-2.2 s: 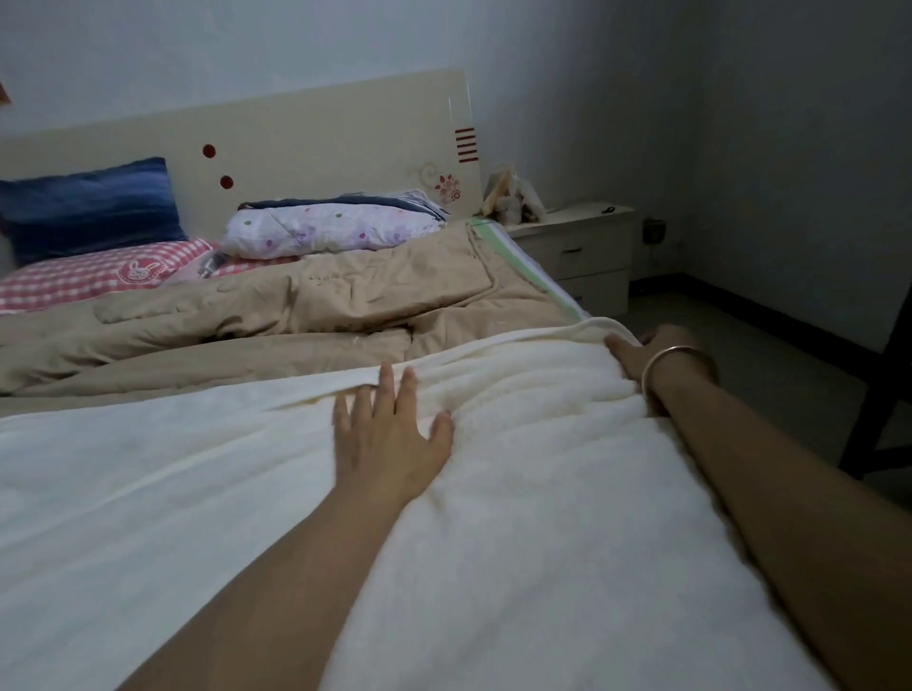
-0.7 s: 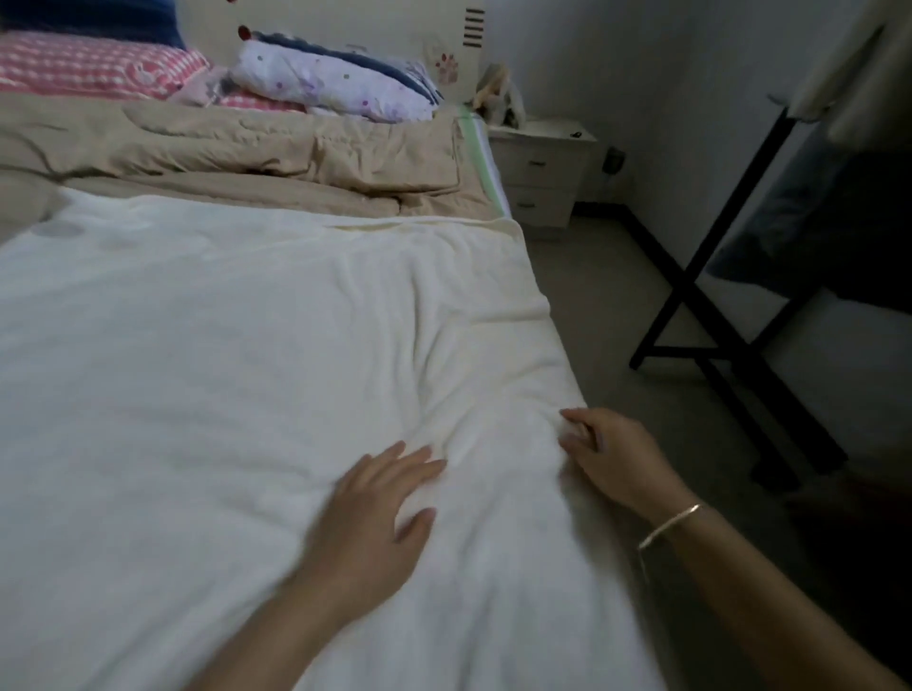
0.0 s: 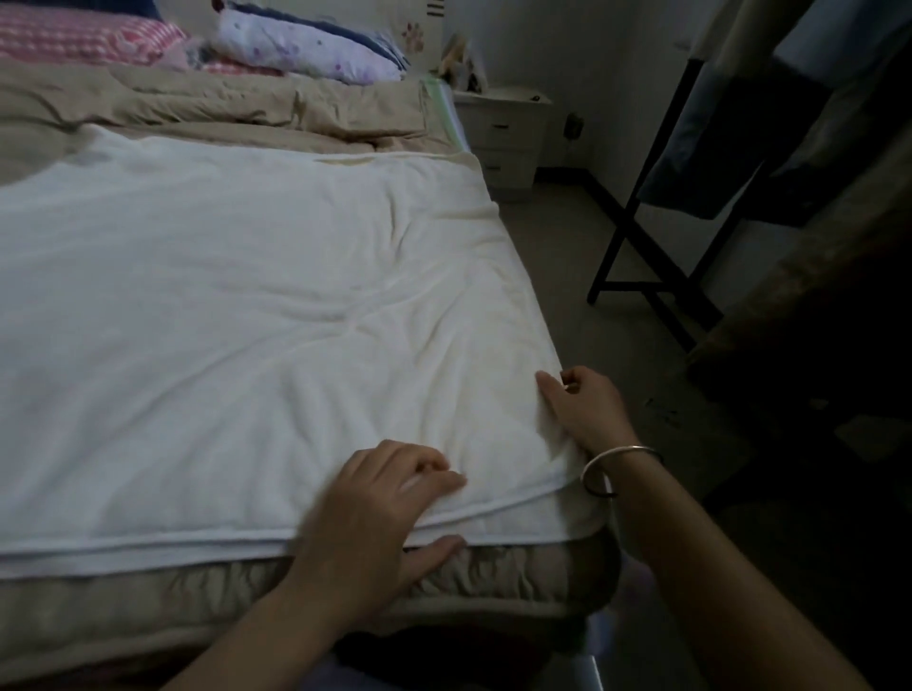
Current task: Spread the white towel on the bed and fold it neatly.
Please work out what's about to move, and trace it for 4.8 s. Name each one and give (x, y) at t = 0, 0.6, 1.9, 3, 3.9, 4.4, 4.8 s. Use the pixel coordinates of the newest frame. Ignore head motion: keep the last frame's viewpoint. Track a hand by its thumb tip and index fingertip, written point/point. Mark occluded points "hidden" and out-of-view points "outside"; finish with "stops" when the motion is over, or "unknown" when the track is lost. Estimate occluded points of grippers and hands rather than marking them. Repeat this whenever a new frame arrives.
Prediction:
white towel: (242, 321) (269, 340) (283, 300) (287, 276) (233, 304) (206, 269) (200, 217)
left hand: (462, 538)/(462, 479) (519, 543)/(522, 537) (438, 274)/(455, 280) (398, 248)/(409, 247) (122, 258)/(146, 248) outside (60, 181)/(86, 166)
right hand: (540, 371)/(549, 391) (574, 416)/(585, 438) (510, 240)/(515, 263) (504, 234)/(515, 234) (258, 227)/(291, 226) (109, 199)/(149, 190) (144, 152)/(163, 177)

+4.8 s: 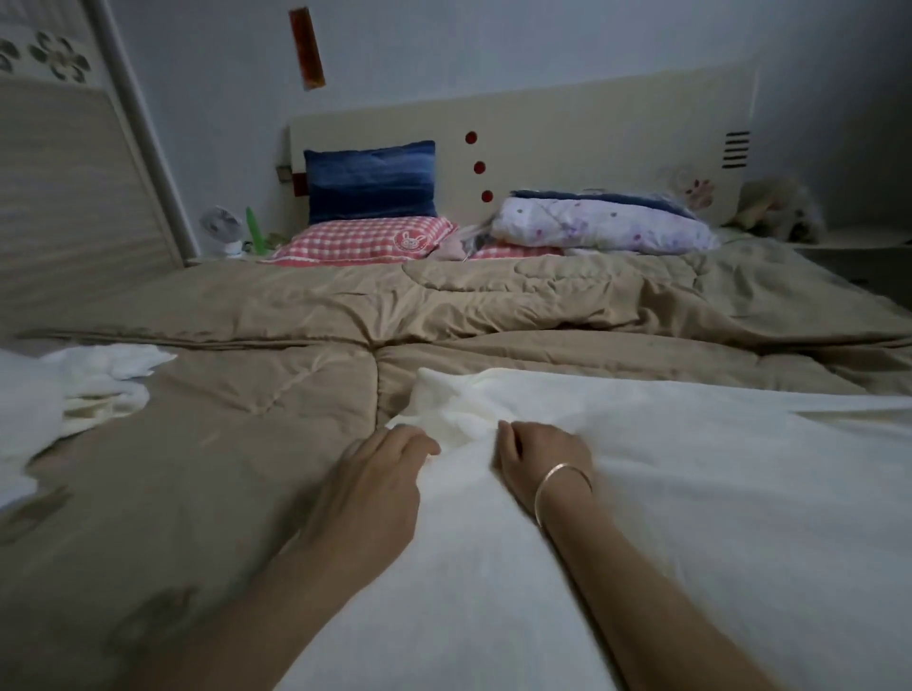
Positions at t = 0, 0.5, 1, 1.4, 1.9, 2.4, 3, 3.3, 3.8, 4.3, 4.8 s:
white towel: (613, 563) (589, 555) (591, 552) (583, 546) (577, 554) (580, 543) (581, 550) (581, 547) (579, 549) (583, 548) (571, 536)
left hand: (395, 490)/(436, 461) (450, 399)/(429, 408) (424, 413)/(423, 408) (386, 359)/(403, 364) (437, 404)/(444, 396) (410, 337)/(421, 338) (428, 395)/(446, 341) (444, 408)/(438, 381) (405, 377)/(410, 363) (446, 374)/(419, 335) (454, 410)/(433, 377)
right hand: (503, 412)/(512, 443) (510, 393)/(515, 425) (504, 406)/(510, 376) (508, 438)/(512, 413) (502, 404)/(508, 407) (522, 390)/(508, 359) (481, 436)/(476, 397) (480, 438)/(473, 406) (479, 437)/(472, 411) (483, 437)/(473, 402) (549, 373)/(544, 367)

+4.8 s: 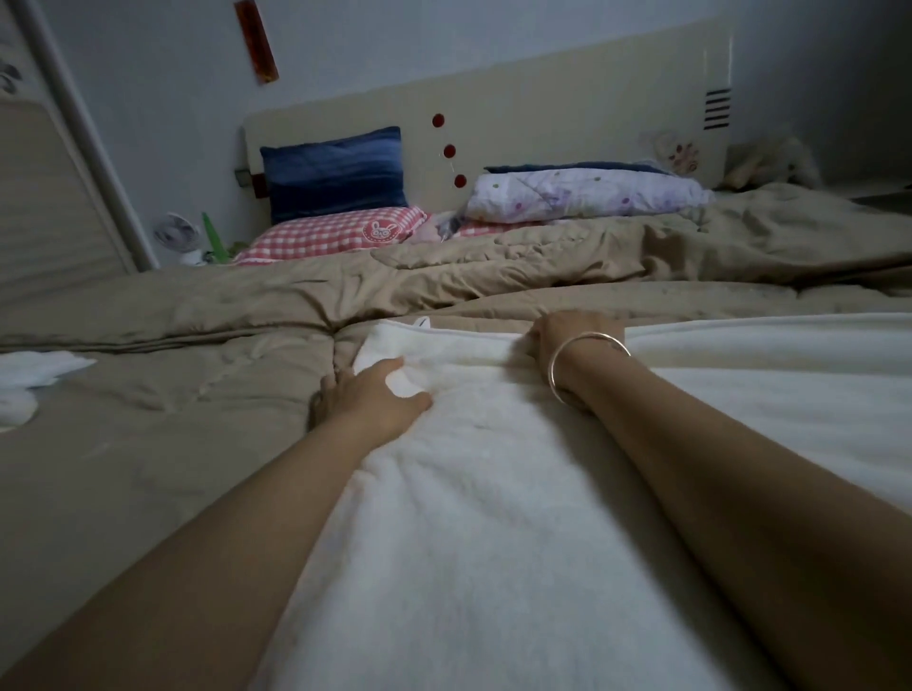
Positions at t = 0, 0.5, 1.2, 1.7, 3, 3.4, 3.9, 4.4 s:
white towel: (598, 541) (591, 551) (645, 535) (733, 534) (755, 546) (778, 615) outside hidden
left hand: (431, 390)/(401, 354) (411, 366)/(349, 323) (513, 375)/(488, 335) (654, 330)/(651, 335) (644, 348)/(639, 324) (682, 493)/(693, 474) outside unknown
right hand: (547, 332)/(540, 328) (541, 307)/(533, 303) (712, 285)/(702, 288) (851, 337)/(823, 310) (870, 292)/(843, 282) (765, 415)/(760, 390) outside unknown

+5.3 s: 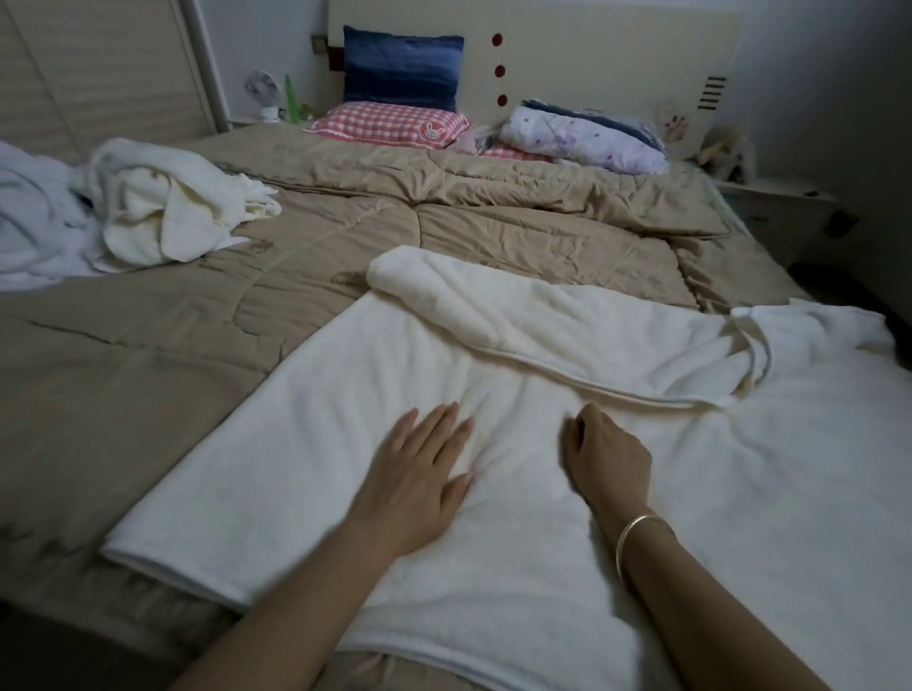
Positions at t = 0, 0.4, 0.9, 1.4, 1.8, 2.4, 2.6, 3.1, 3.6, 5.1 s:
white towel: (527, 477) (535, 453) (532, 423) (522, 443) (521, 455) (526, 464) (523, 464) (556, 467) (609, 472) (642, 477)
left hand: (466, 465)/(464, 416) (474, 366)/(488, 369) (438, 281)/(444, 282) (359, 317)/(348, 343) (329, 355)/(310, 360) (485, 408)/(470, 366) (487, 420)/(466, 387) (735, 473)/(742, 423) (793, 437)/(779, 425) (755, 461)/(757, 449)
right hand: (574, 418)/(587, 437) (591, 361)/(568, 381) (613, 342)/(608, 344) (607, 386)/(591, 405) (606, 416)/(589, 446) (619, 451)/(609, 465) (699, 454)/(701, 448) (767, 430)/(761, 445) (907, 448)/(905, 445) outside

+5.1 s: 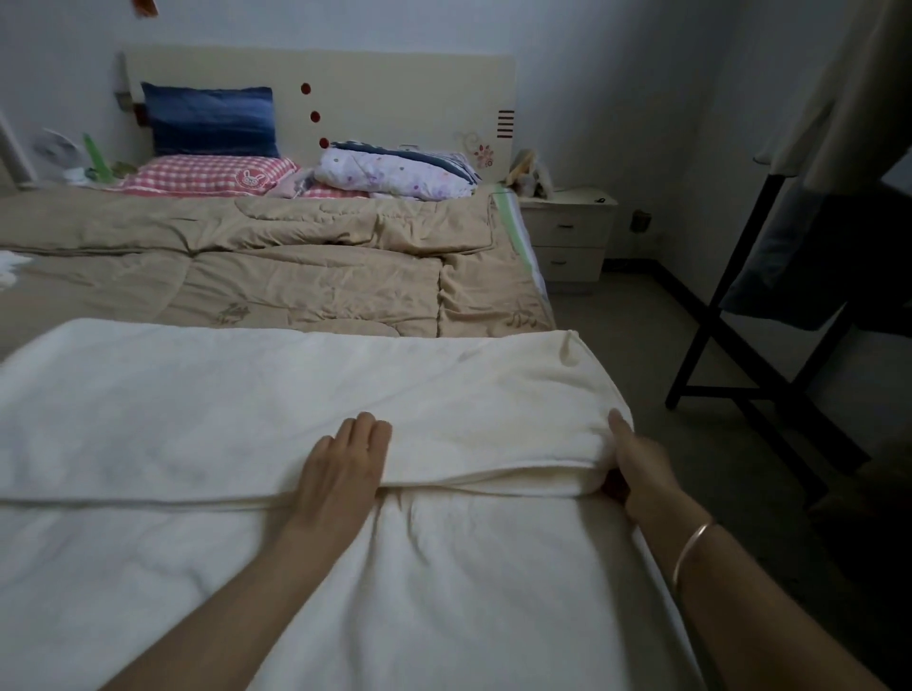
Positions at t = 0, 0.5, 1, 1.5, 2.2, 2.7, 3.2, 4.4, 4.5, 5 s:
white towel: (299, 499) (310, 516) (318, 505) (343, 501) (337, 496) (318, 505) (318, 505) (296, 410) stops
left hand: (358, 463)/(376, 449) (247, 491)/(285, 466) (449, 449)/(441, 426) (517, 465)/(482, 413) (517, 460)/(487, 429) (434, 500)/(426, 453) outside/(50, 643) outside outside outside
right hand: (606, 410)/(603, 430) (637, 440)/(631, 442) (604, 414)/(598, 430) (559, 342)/(563, 349) (529, 376)/(533, 361) (490, 471)/(503, 432) outside/(147, 641) (264, 325)/(258, 310) (275, 323)/(272, 311) (85, 473)/(136, 441)

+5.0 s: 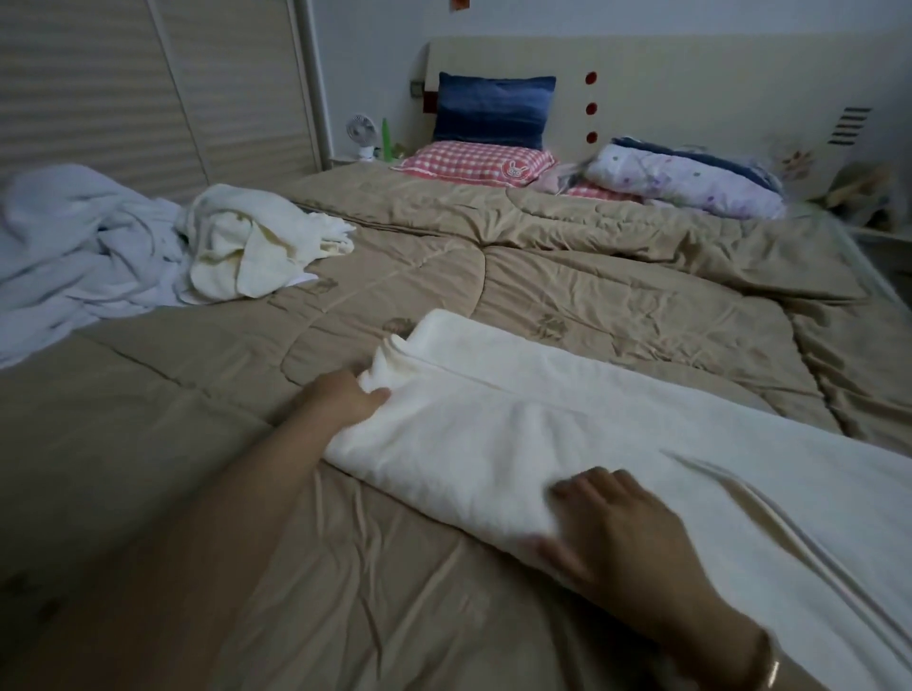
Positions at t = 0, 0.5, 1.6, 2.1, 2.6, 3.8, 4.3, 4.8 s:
white towel: (641, 477) (611, 477) (533, 558) (544, 575) (544, 565) (570, 577) (557, 583) (446, 541)
left hand: (391, 380)/(348, 375) (319, 385)/(284, 371) (590, 612)/(620, 534) outside/(880, 640) (839, 582)/(793, 572) outside outside (492, 522)/(532, 511)
right hand: (535, 536)/(559, 499) (504, 565)/(501, 522) outside outside outside outside outside (637, 581)/(618, 511)

